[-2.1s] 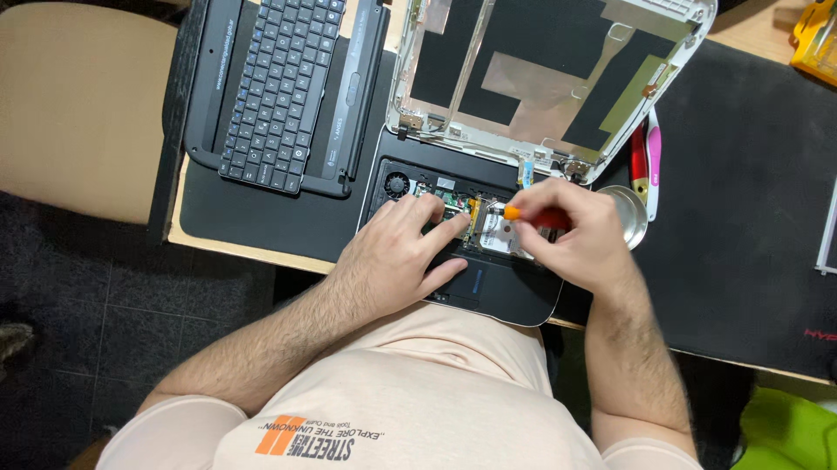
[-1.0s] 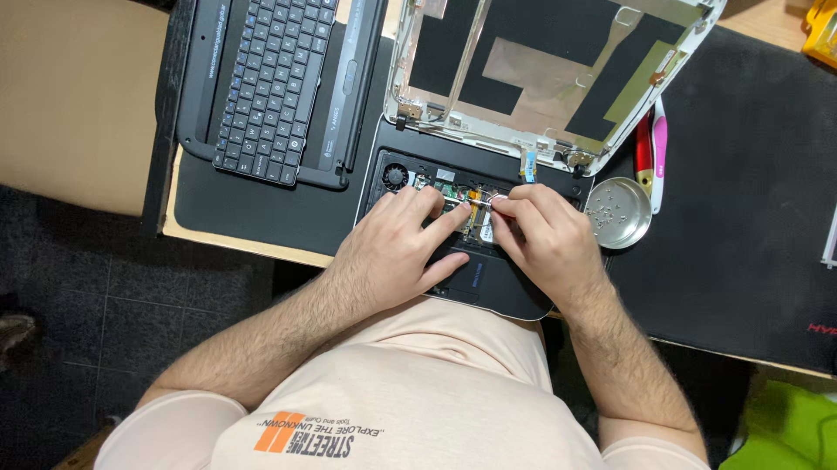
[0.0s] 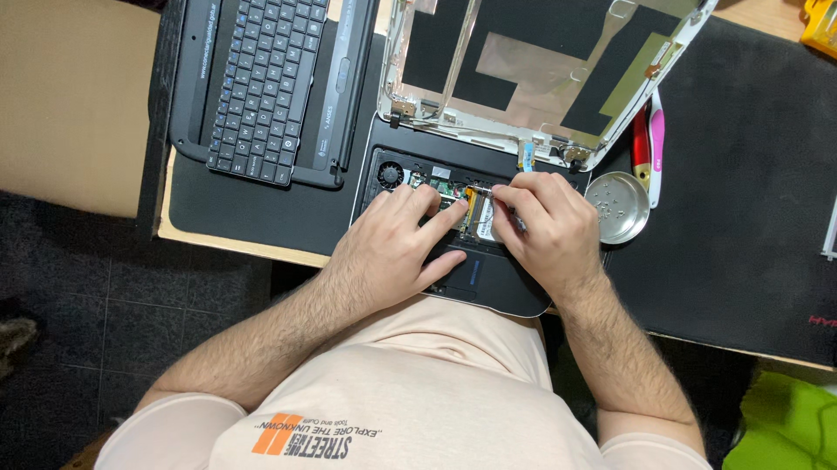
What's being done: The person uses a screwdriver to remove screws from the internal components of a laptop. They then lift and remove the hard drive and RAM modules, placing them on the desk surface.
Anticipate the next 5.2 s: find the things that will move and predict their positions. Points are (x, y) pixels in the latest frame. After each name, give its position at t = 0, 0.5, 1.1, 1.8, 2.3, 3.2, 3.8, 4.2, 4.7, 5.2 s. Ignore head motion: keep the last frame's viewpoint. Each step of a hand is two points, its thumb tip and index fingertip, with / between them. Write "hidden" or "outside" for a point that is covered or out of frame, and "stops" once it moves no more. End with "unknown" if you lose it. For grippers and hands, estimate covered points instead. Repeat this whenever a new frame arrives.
orange and red screwdriver: (487, 191) (485, 191) (486, 191) (588, 245) (573, 249) (572, 256) (586, 248) (626, 270) (628, 288) (572, 247)
laptop hard drive: (488, 219) (488, 219) (488, 219) (488, 219) (488, 219) (527, 223) (539, 227) (575, 244) (567, 273) (428, 240)
left hand: (461, 254)/(464, 205) (461, 253)/(463, 206) (462, 252)/(465, 205) (449, 243)/(448, 222) (450, 243)/(447, 225) (448, 246)/(451, 225) (449, 245)/(450, 225) (448, 245)/(451, 224) (462, 253)/(459, 220) (394, 249)/(405, 227)
right hand: (499, 189)/(497, 192) (498, 191)/(495, 192) (498, 190)/(495, 189) (562, 225)/(573, 220) (544, 230)/(564, 235) (565, 226)/(567, 240) (561, 224)/(582, 191) (597, 241)/(624, 211) (578, 269)/(617, 233) (538, 242)/(549, 197)

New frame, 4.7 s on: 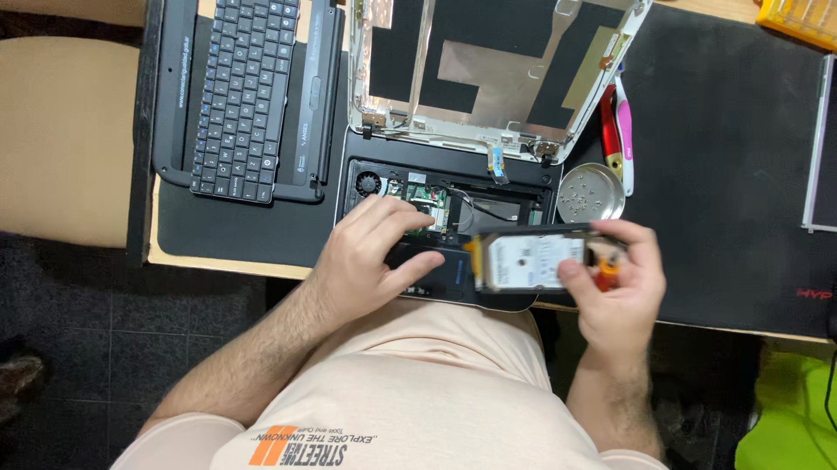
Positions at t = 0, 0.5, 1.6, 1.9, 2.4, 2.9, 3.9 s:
orange and red screwdriver: (607, 274) (547, 238) (525, 251) (526, 250) (526, 237) (471, 159) (486, 173)
laptop hard drive: (532, 261) (399, 241) (193, 137) stops
left hand: (440, 252)/(436, 221) (376, 255)/(385, 232) (234, 159)/(155, 129) (242, 161)/(164, 123) (398, 246)/(387, 228) (419, 247)/(404, 218) (387, 223)/(380, 247)
right hand: (557, 260)/(592, 221) (512, 235)/(523, 192) (501, 237)/(504, 232) (499, 239)/(510, 221) (513, 227)/(518, 218) (445, 172)/(464, 128) (466, 189)/(501, 136)

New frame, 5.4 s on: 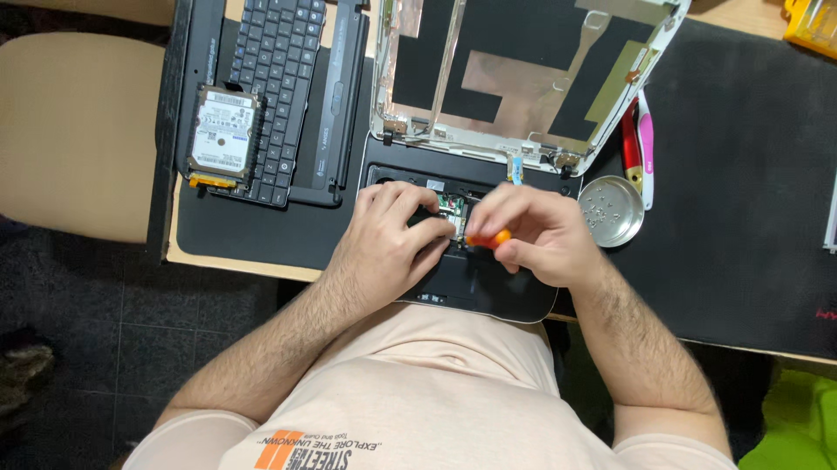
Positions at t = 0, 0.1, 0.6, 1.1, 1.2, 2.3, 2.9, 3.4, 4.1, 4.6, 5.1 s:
orange and red screwdriver: (489, 239) (488, 239) (495, 236) (484, 235) (483, 233) (485, 212) (487, 226) (478, 220) (485, 213) (485, 211) (482, 218)
right hand: (493, 253)/(487, 233) (495, 236)/(478, 238) (491, 265)/(477, 223) (490, 238)/(469, 236) (493, 226)/(464, 228) (502, 203)/(472, 194) (480, 240)/(474, 210) (483, 226)/(463, 207) (495, 213)/(466, 193) (496, 209)/(468, 193) (500, 215)/(461, 195)

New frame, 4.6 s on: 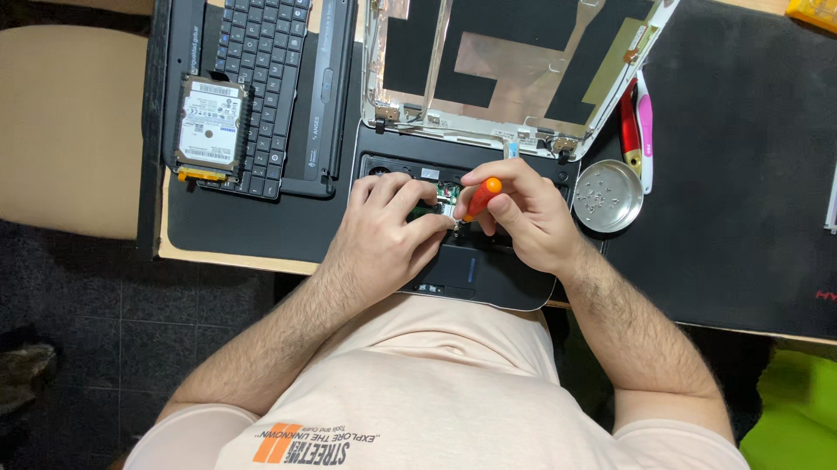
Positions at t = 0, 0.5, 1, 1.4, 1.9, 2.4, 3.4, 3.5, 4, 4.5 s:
orange and red screwdriver: (481, 198) (478, 206) (485, 227) (485, 217) (491, 205) (505, 200) (706, 194) (705, 196) (581, 245) (575, 240)
left hand: (441, 227)/(442, 224) (441, 227)/(441, 225) (440, 227)/(440, 225) (440, 227)/(440, 224) (440, 228)/(442, 223) (439, 227)/(443, 224) (439, 226)/(437, 220) (440, 226)/(438, 216) (445, 228)/(450, 206) (421, 216)/(418, 189)
right hand: (493, 196)/(464, 180) (497, 202)/(457, 182) (472, 263)/(475, 210) (468, 236)/(468, 208) (486, 212)/(479, 191) (517, 203)/(499, 181) (663, 186)/(667, 189) (667, 188)/(668, 191) (552, 250)/(544, 245) (541, 243)/(537, 238)

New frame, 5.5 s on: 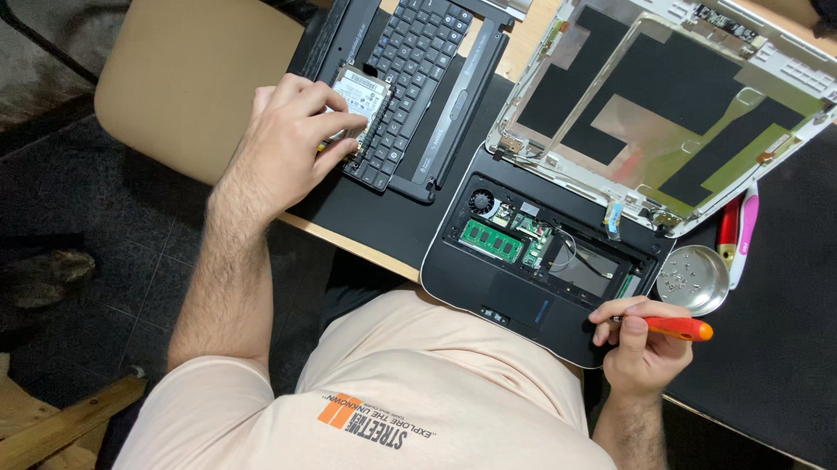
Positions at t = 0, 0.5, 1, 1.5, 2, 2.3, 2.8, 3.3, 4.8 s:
orange and red screwdriver: (670, 326) (676, 309) (570, 226) (560, 234) (559, 237) (569, 234) (575, 239) (565, 237) (595, 233)
green RAM module: (490, 240) (490, 240) (490, 240) (490, 240) (490, 240) (490, 240) (496, 248) (496, 245) (341, 107)
left hand: (356, 144)/(359, 129) (457, 234)/(465, 219) (462, 215)/(470, 190) (468, 214)/(484, 196) (465, 217)/(485, 200) (465, 215)/(482, 215) (496, 239)/(496, 231) (499, 233)/(490, 233) (326, 108)/(323, 104)
right hand: (636, 313)/(636, 311) (638, 301)/(623, 303) (542, 229)/(563, 212) (534, 238)/(554, 225) (534, 239)/(552, 226) (541, 234)/(563, 221) (560, 239)/(562, 221) (553, 240)/(550, 222) (570, 236)/(577, 225)

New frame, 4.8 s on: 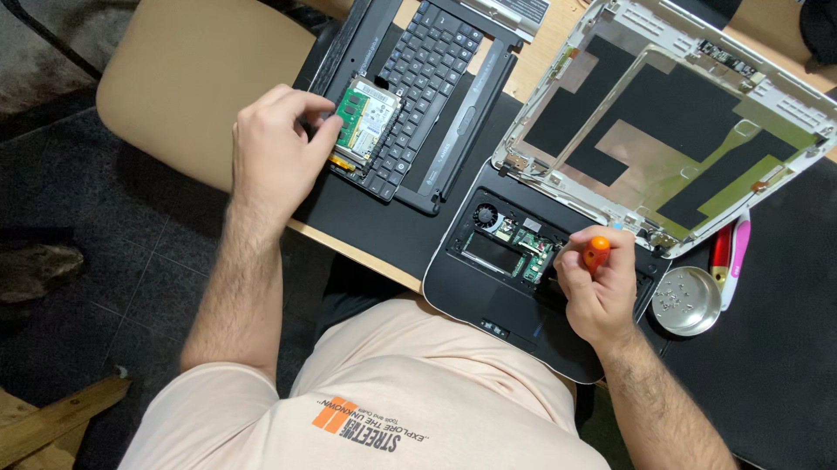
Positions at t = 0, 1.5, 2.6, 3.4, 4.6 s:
orange and red screwdriver: (595, 252) (587, 261) (676, 260) (600, 242) (572, 235)
left hand: (336, 118)/(332, 114) (474, 242)/(478, 243) (477, 242)/(478, 242) (483, 248)/(476, 252) (483, 250)/(476, 254)
right hand: (571, 255)/(578, 244) (563, 262)/(548, 254) (672, 255)/(646, 229) (560, 236)/(596, 210) (547, 234)/(557, 206)

